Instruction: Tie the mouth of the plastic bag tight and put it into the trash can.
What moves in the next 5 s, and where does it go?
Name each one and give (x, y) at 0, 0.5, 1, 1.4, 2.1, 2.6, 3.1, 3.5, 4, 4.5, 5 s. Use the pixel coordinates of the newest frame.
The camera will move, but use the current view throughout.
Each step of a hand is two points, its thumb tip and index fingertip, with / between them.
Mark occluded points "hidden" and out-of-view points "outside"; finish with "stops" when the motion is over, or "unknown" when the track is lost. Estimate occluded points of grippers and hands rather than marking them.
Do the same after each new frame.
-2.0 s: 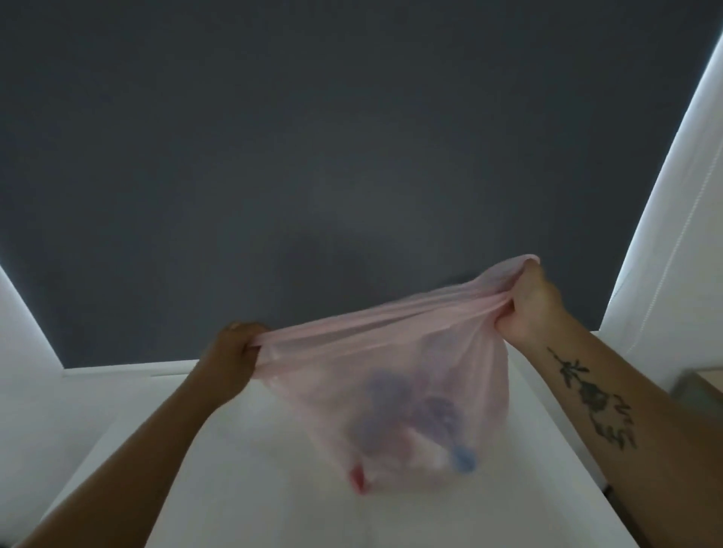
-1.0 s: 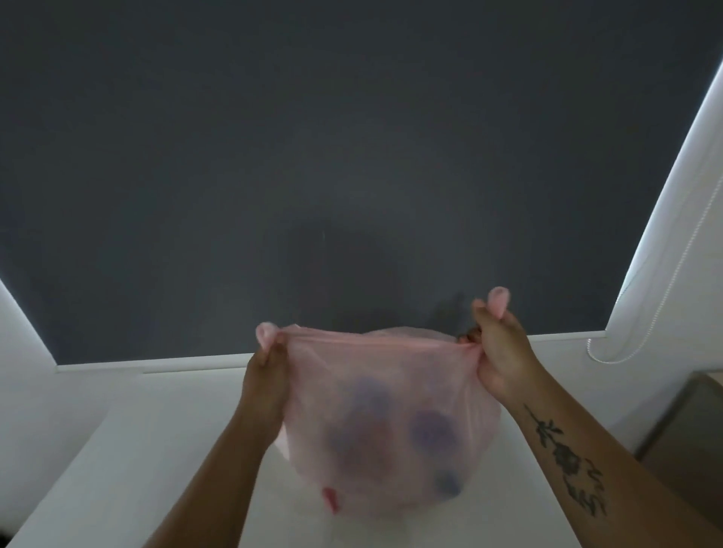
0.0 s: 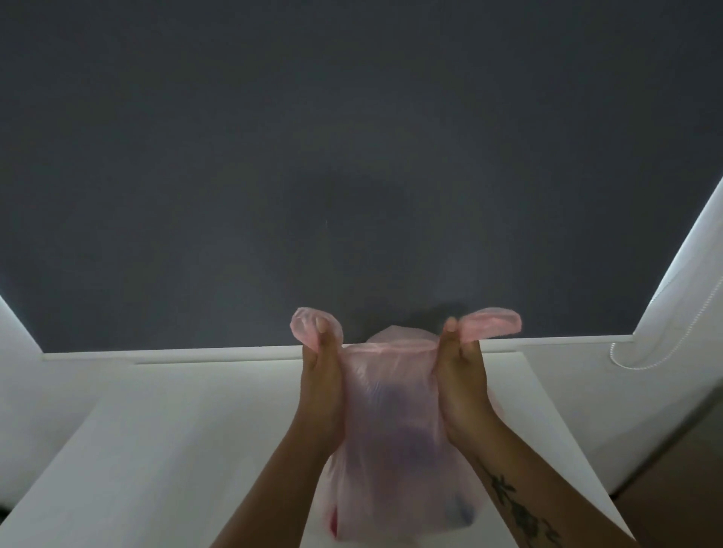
pink plastic bag with trash: (395, 441) (395, 433) (393, 440) (389, 435) (382, 433) (386, 437) (384, 438) (383, 435) (380, 436) (381, 437) (388, 436)
left hand: (324, 317)/(339, 325) (345, 365)/(355, 364) (356, 341)/(367, 348) (340, 349)/(353, 362) (315, 345)/(311, 352) (333, 331)/(340, 345) (344, 329)/(354, 334) (332, 341)/(344, 350) (352, 344)/(353, 348) (366, 339)/(369, 352) (338, 333)/(350, 339)
right hand: (452, 316)/(445, 314) (428, 330)/(414, 328) (395, 319)/(391, 325) (404, 335)/(391, 322) (422, 320)/(405, 334) (406, 324)/(394, 322) (402, 327)/(387, 339) (411, 321)/(382, 336) (385, 325)/(381, 331) (362, 334)/(358, 340) (390, 324)/(383, 328)

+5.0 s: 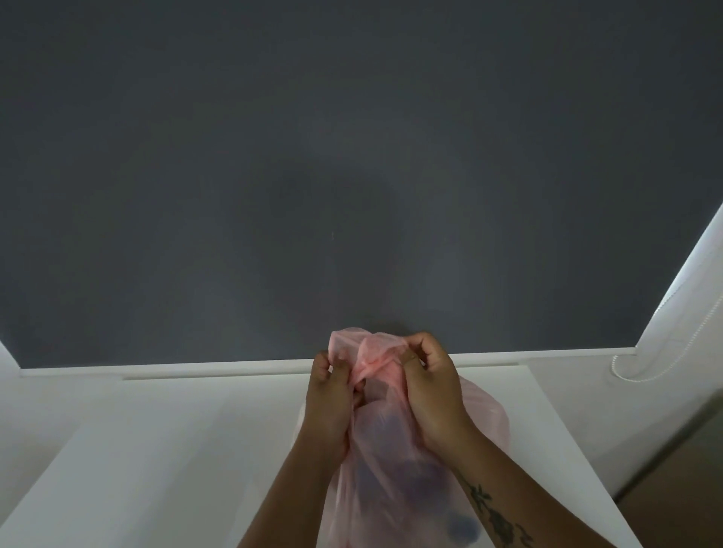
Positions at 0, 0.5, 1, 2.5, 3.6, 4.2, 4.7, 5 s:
pink plastic bag with trash: (401, 461) (406, 461) (409, 462) (398, 453) (395, 448) (400, 456) (417, 458) (533, 499)
left hand: (345, 350)/(357, 356) (337, 335)/(345, 355) (354, 329)/(350, 347) (376, 362)/(374, 377) (306, 366)/(305, 386) (328, 393)/(339, 415) (356, 394)/(369, 392) (460, 426)/(461, 421)
right hand: (402, 341)/(394, 346) (383, 360)/(388, 363) (370, 391)/(369, 391) (372, 371)/(365, 382) (448, 349)/(433, 350) (428, 398)/(422, 386) (486, 421)/(528, 406) (622, 468)/(676, 463)

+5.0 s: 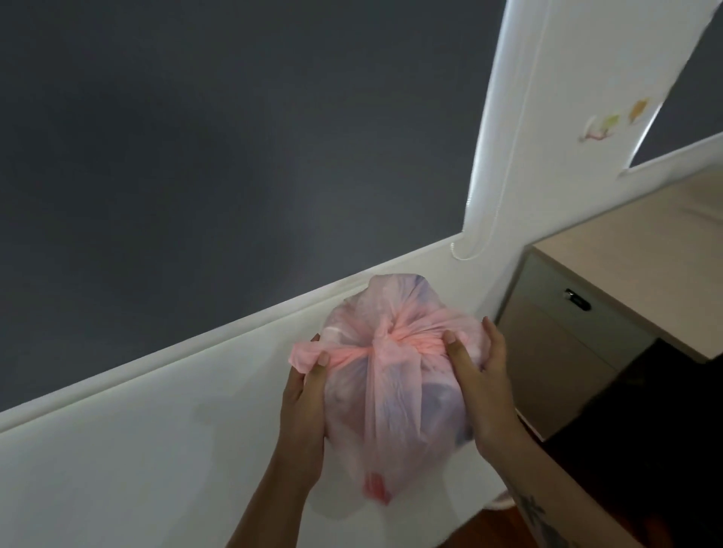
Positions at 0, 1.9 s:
pink plastic bag with trash: (392, 384) (524, 416)
left hand: (326, 351)/(331, 346) (512, 420)/(488, 411)
right hand: (447, 331)/(485, 311) (548, 433)/(543, 434)

